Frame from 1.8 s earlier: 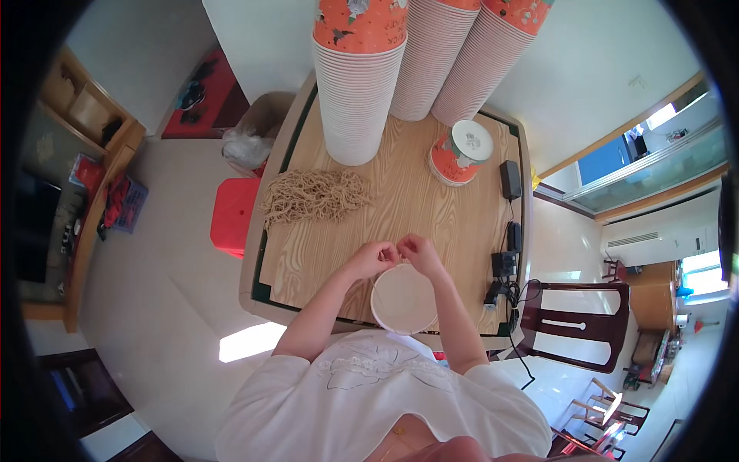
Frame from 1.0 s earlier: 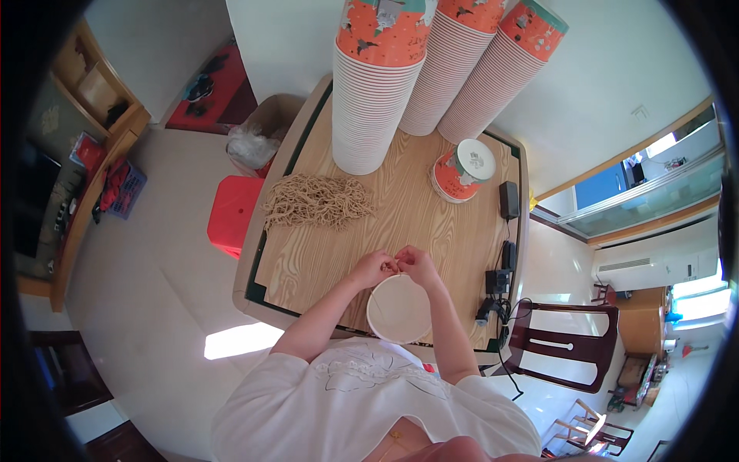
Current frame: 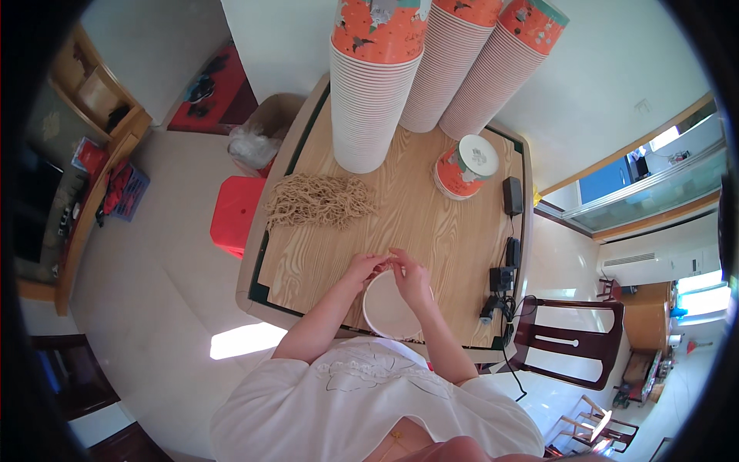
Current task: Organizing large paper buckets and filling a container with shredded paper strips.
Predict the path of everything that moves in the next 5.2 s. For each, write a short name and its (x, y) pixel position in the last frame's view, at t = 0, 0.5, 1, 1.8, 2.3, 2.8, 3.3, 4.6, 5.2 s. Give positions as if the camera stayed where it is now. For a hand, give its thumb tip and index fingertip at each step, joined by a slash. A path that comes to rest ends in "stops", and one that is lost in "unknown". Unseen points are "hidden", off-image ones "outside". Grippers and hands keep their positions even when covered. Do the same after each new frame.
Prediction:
tan paper cord: (388, 261) (390, 262) (387, 262) (384, 262) (384, 262) (385, 276) (385, 280) (382, 284) (383, 286)
left hand: (385, 256)/(386, 261) (386, 260)/(387, 261) (384, 259)/(387, 259) (377, 255)/(378, 255) (383, 265)/(383, 253) (379, 270)/(380, 261) (384, 272)/(385, 269) stops
right hand: (397, 264)/(395, 252) (397, 262)/(397, 253) (394, 263)/(397, 261) (392, 265)/(395, 263) (389, 259)/(390, 260) (395, 270)/(396, 273) (394, 268)/(396, 275) stops

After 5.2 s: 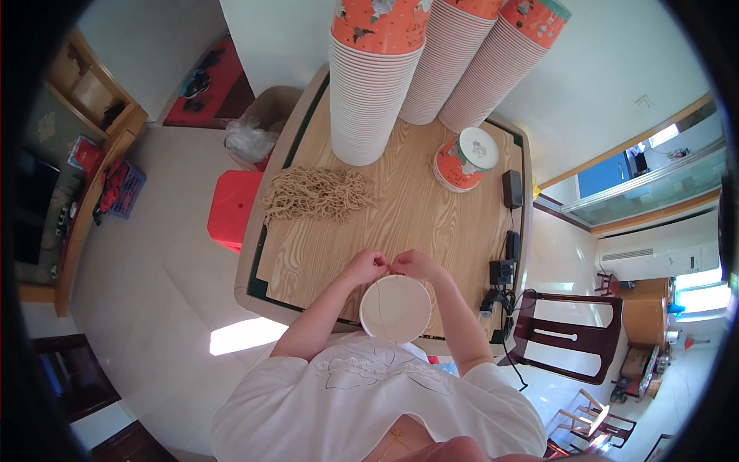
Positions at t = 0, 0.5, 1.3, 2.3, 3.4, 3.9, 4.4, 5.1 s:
orange Halloween paper bucket: (395, 308) (396, 312) (395, 312) (367, 257) (415, 215) (496, 157) (479, 147) (467, 154)
tan paper cord: (382, 280) (383, 282) (380, 308) hidden hidden hidden hidden hidden
left hand: (386, 269)/(386, 267) (386, 272)/(385, 271) (369, 298)/(367, 283) (335, 265)/(337, 248) (366, 215)/(377, 214) (465, 170)/(468, 169) (462, 176)/(464, 177) (384, 192)/(391, 156)
right hand: (393, 269)/(396, 272) (396, 275)/(397, 276) (391, 305)/(388, 300) (410, 255)/(410, 246) (449, 222)/(454, 211) (520, 175)/(518, 172) (498, 170)/(495, 166) (469, 226)/(500, 197)

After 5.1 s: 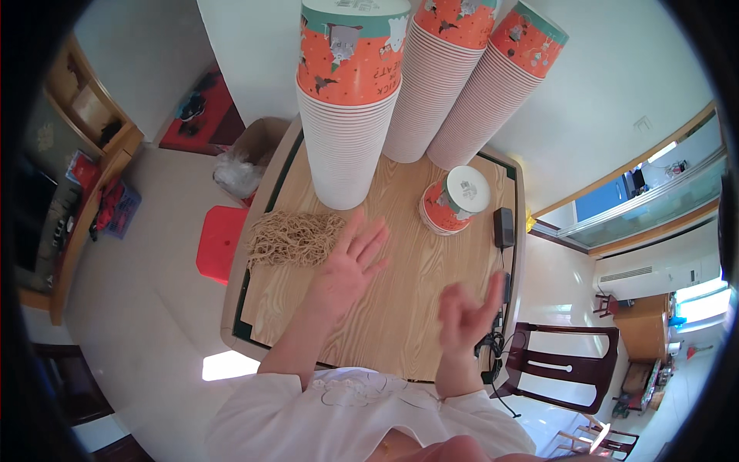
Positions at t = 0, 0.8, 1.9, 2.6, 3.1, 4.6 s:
left hand: (353, 261)/(364, 216) (363, 310)/(344, 331) (347, 308)/(330, 312) (339, 288)/(323, 302) (299, 84)/(303, 83) (305, 76)/(305, 81)
right hand: (443, 295)/(477, 266) (397, 329)/(408, 296) (358, 340)/(380, 291) (362, 326)/(379, 274) (418, 97)/(415, 90) (408, 85)/(410, 92)

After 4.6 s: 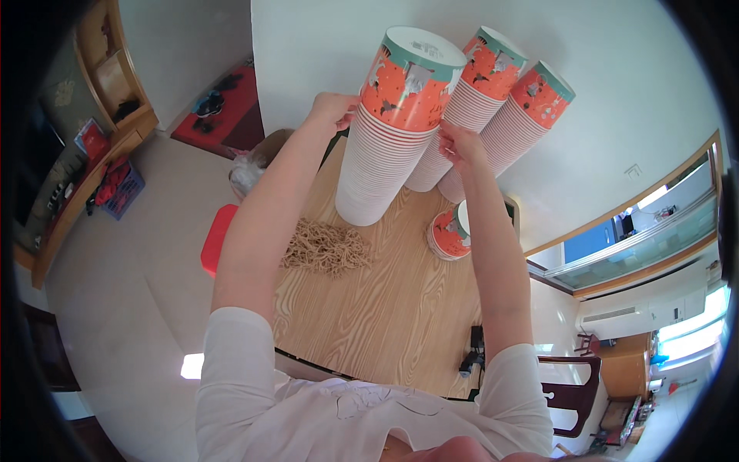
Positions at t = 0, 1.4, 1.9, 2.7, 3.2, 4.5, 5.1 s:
orange Halloween paper bucket: (410, 81) (465, 59) (366, 294) (388, 317) stops
left hand: (360, 98)/(358, 102) (375, 50)/(378, 55) (333, 275)/(343, 265) (354, 306)/(362, 287) (328, 275)/(328, 273) (335, 286)/(340, 276) (343, 334)/(350, 317)
right hand: (443, 122)/(443, 128) (493, 83)/(482, 74) (414, 312)/(407, 312) (418, 308)/(418, 295) (421, 317)/(423, 306) (396, 317)/(396, 307) (360, 330)/(361, 323)

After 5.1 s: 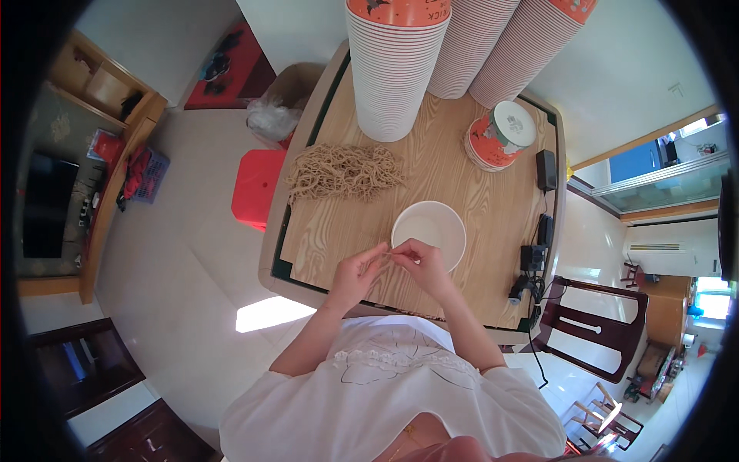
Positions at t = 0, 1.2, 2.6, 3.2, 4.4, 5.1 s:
orange Halloween paper bucket: (430, 236) (430, 236) (418, 242) (406, 239) (406, 236) (437, 286)
tan paper cord: (387, 254) (406, 257) (295, 232) (440, 235) (445, 232) (439, 243)
left hand: (378, 263)/(384, 243) (403, 264)/(404, 258) (289, 208)/(288, 206) (432, 243)/(429, 240) (436, 233)/(445, 224) (430, 247)/(431, 241)
right hand: (397, 257)/(397, 249) (414, 257)/(417, 255) (446, 225)/(446, 212) (450, 234)/(448, 228) (449, 236)/(449, 236) (445, 232)/(445, 232)

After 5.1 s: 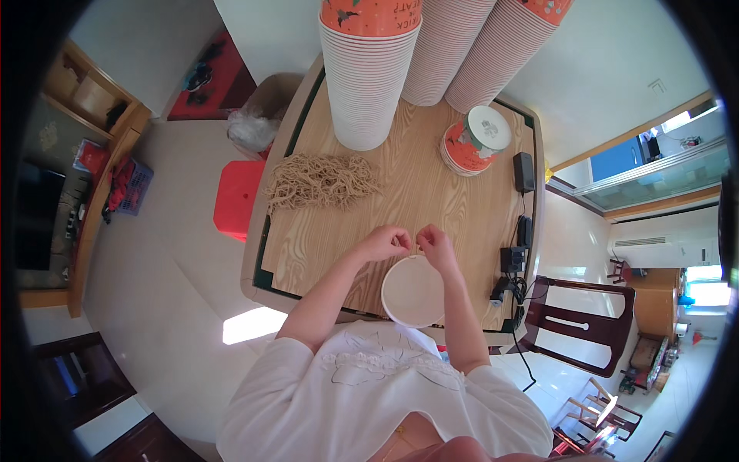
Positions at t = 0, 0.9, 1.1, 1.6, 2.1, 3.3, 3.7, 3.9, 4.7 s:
left hand: (407, 253)/(408, 247) (415, 252)/(416, 251) (414, 250)/(417, 248) (413, 247)/(415, 246) (411, 239)/(413, 241) (403, 238)/(405, 239) (404, 237)/(406, 240) (404, 238)/(406, 241) (395, 240)/(396, 240)

